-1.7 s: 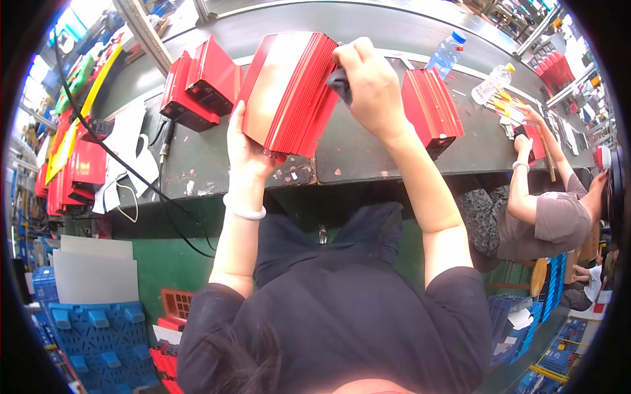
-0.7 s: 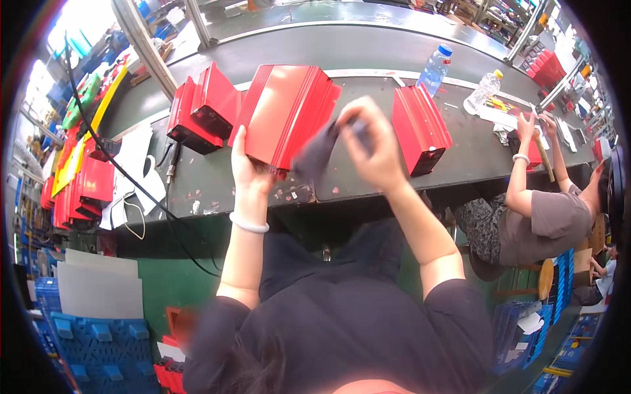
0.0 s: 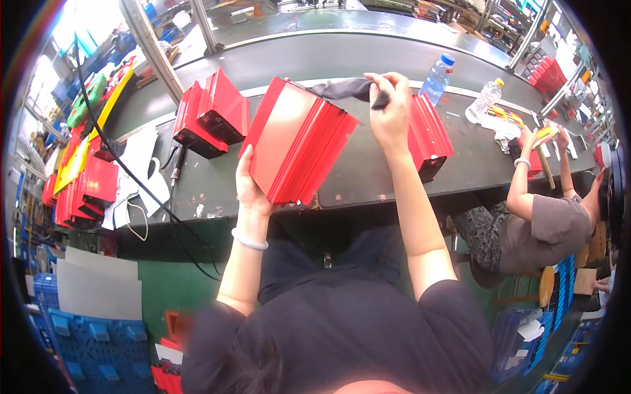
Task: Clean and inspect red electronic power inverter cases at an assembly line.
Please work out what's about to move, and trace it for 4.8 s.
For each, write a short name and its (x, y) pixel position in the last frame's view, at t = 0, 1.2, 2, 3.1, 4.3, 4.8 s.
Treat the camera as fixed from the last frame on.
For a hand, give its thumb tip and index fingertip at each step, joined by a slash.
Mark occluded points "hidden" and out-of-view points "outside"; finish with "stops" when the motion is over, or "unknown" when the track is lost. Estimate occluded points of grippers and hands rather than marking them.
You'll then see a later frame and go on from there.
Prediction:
red power inverter: (296, 143) (300, 149) (306, 157) (311, 168) (306, 162) (313, 165)
dark gray cloth: (350, 92) (357, 140) (356, 144) (363, 155) hidden hidden
left hand: (248, 147)/(271, 135) (254, 145)/(279, 139) (267, 152)/(287, 148) (287, 188)/(282, 153) (273, 154)/(294, 153) (278, 154)/(292, 154)
right hand: (378, 81)/(375, 74) (343, 127)/(342, 109) (353, 137)/(355, 122) (360, 153)/(362, 143) (344, 151)/(351, 146) (358, 148)/(363, 144)

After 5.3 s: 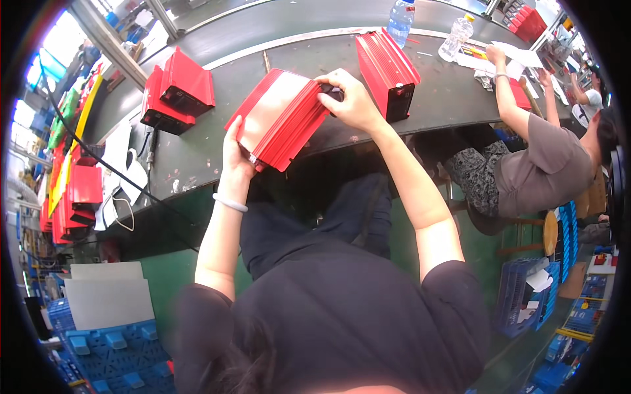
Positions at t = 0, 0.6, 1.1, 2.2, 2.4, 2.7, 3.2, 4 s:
red power inverter: (278, 119) (278, 120) (254, 97) (255, 95) (263, 97) (261, 99) (266, 103) (269, 107)
dark gray cloth: (333, 93) (339, 90) (346, 123) (303, 108) (330, 111) (339, 94) (314, 63) (317, 67)
left hand: (239, 115)/(255, 112) (237, 115)/(255, 114) (219, 111)/(214, 96) (206, 107)/(230, 92) (210, 110)/(232, 97) (211, 110)/(233, 97) (219, 112)/(243, 101) (226, 113)/(248, 105)
right hand: (322, 91)/(317, 81) (322, 82)/(319, 81) (343, 104)/(345, 98) (322, 106)/(313, 101) (342, 86)/(333, 83) (315, 68)/(316, 56) (286, 60)/(284, 47) (295, 61)/(290, 53)

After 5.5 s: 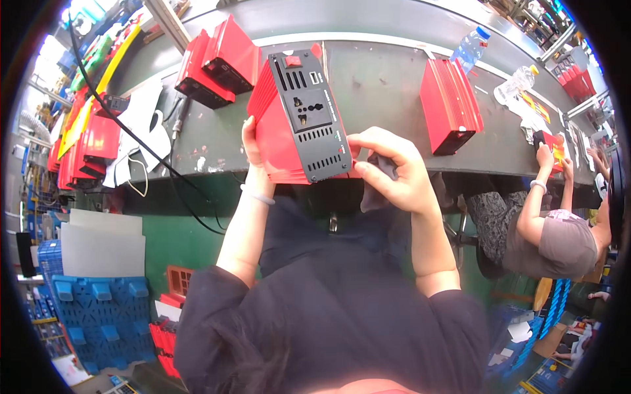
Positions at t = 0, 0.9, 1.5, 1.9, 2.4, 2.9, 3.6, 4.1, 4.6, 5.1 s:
red power inverter: (299, 116) (305, 134) (303, 140) (314, 121) (306, 103) (317, 98) (325, 100) (320, 97) stops
dark gray cloth: (378, 185) (376, 195) (385, 165) (376, 115) (390, 104) (405, 92) (364, 170) (314, 113) (312, 111) (322, 108)
left hand: (250, 118)/(277, 103) (246, 125)/(271, 109) (250, 131)/(272, 115) (269, 135)/(272, 105) (318, 124)/(279, 65) (315, 123)/(281, 91) (316, 132)/(282, 92) (318, 129)/(285, 93) (318, 125)/(286, 90) (322, 123)/(288, 90)
right hand: (359, 167)/(346, 140) (369, 153)/(353, 149) (375, 146)/(374, 118) (339, 135)/(361, 83) (329, 111)/(296, 72) (410, 79)/(401, 61) (371, 158)/(369, 147) (312, 127)/(313, 114) (321, 129)/(312, 116) (322, 125)/(317, 111)

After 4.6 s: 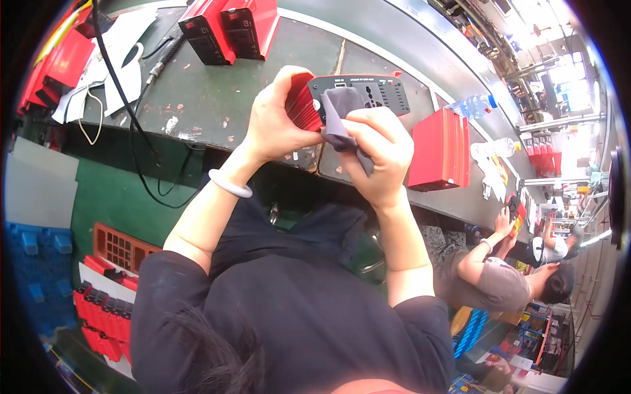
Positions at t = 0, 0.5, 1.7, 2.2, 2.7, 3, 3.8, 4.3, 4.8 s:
red power inverter: (345, 100) (344, 101) (343, 96) (341, 96) (321, 88) (298, 75) (317, 93) (318, 106) (303, 104)
dark gray cloth: (342, 118) (352, 119) (336, 117) (334, 114) (417, 133) (390, 145) (380, 152) (376, 157) (372, 167)
left hand: (330, 130)/(312, 79) (336, 129)/(315, 80) (327, 128)/(311, 79) (325, 130)/(308, 80) (295, 78)/(280, 47) (238, 54)/(268, 49) (260, 66)/(294, 70) (268, 78)/(297, 83) (270, 98)/(282, 91)
right hand: (341, 139)/(343, 125) (342, 135)/(347, 121) (341, 146)/(336, 124) (342, 139)/(335, 122) (417, 134)/(419, 123) (398, 146)/(403, 133) (384, 152)/(384, 137) (382, 156)/(379, 141) (392, 159)/(381, 146)

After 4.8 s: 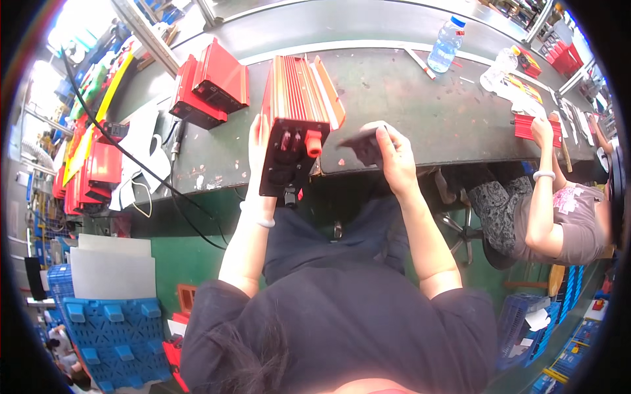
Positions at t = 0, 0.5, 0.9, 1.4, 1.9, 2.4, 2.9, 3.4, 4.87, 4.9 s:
red power inverter: (299, 123) (320, 131) (336, 141) (379, 136) (388, 140) (399, 123) (415, 124) (407, 130) (429, 109) (432, 110)
dark gray cloth: (363, 147) (419, 113) hidden hidden hidden hidden hidden hidden hidden hidden
left hand: (269, 131)/(278, 121) (267, 118)/(286, 102) (283, 124)/(293, 109) (336, 87)/(355, 95) (309, 105)/(336, 107) (305, 149)/(326, 146) (323, 171)/(339, 167) (333, 172)/(349, 155) (353, 159)/(365, 144) (354, 160)/(366, 146)
right hand: (377, 130)/(364, 124) (409, 102)/(413, 91) (380, 106)/(371, 109) (425, 128)/(409, 122) (427, 138)/(413, 131) (435, 141)/(423, 132) (446, 147)/(437, 134) (438, 144)/(427, 134) (467, 135)/(457, 120) (469, 134)/(460, 121)

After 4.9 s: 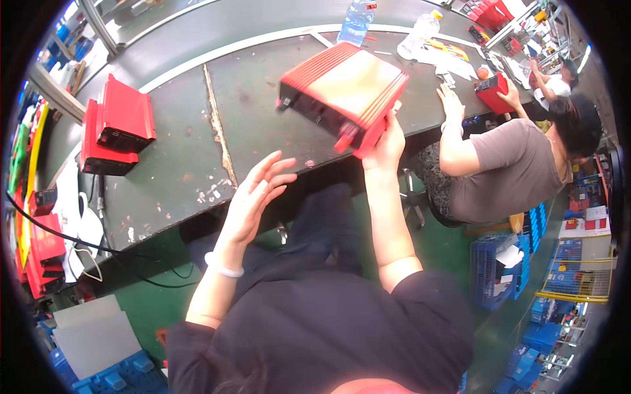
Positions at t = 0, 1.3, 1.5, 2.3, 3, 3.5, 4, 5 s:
red power inverter: (343, 96) (400, 78) stops
dark gray cloth: hidden (399, 111) (408, 121) hidden hidden hidden hidden hidden
red power inverter: (126, 114) (126, 114) (126, 114) (126, 114) (126, 114) (126, 114) (126, 114) (201, 138)
left hand: (265, 178)/(279, 154) (259, 218)/(268, 204) (244, 218)/(251, 207) (199, 239)/(197, 243) (234, 272)/(236, 282) (259, 253)/(258, 251) (220, 233)/(221, 226) (178, 202)/(130, 183)
right hand: (392, 110)/(379, 98) (412, 97)/(411, 97) (413, 104)/(412, 111) (330, 167)/(332, 165) (362, 213)/(362, 214) (335, 200)/(339, 200) (270, 176)/(270, 179) (225, 73)/(222, 81)

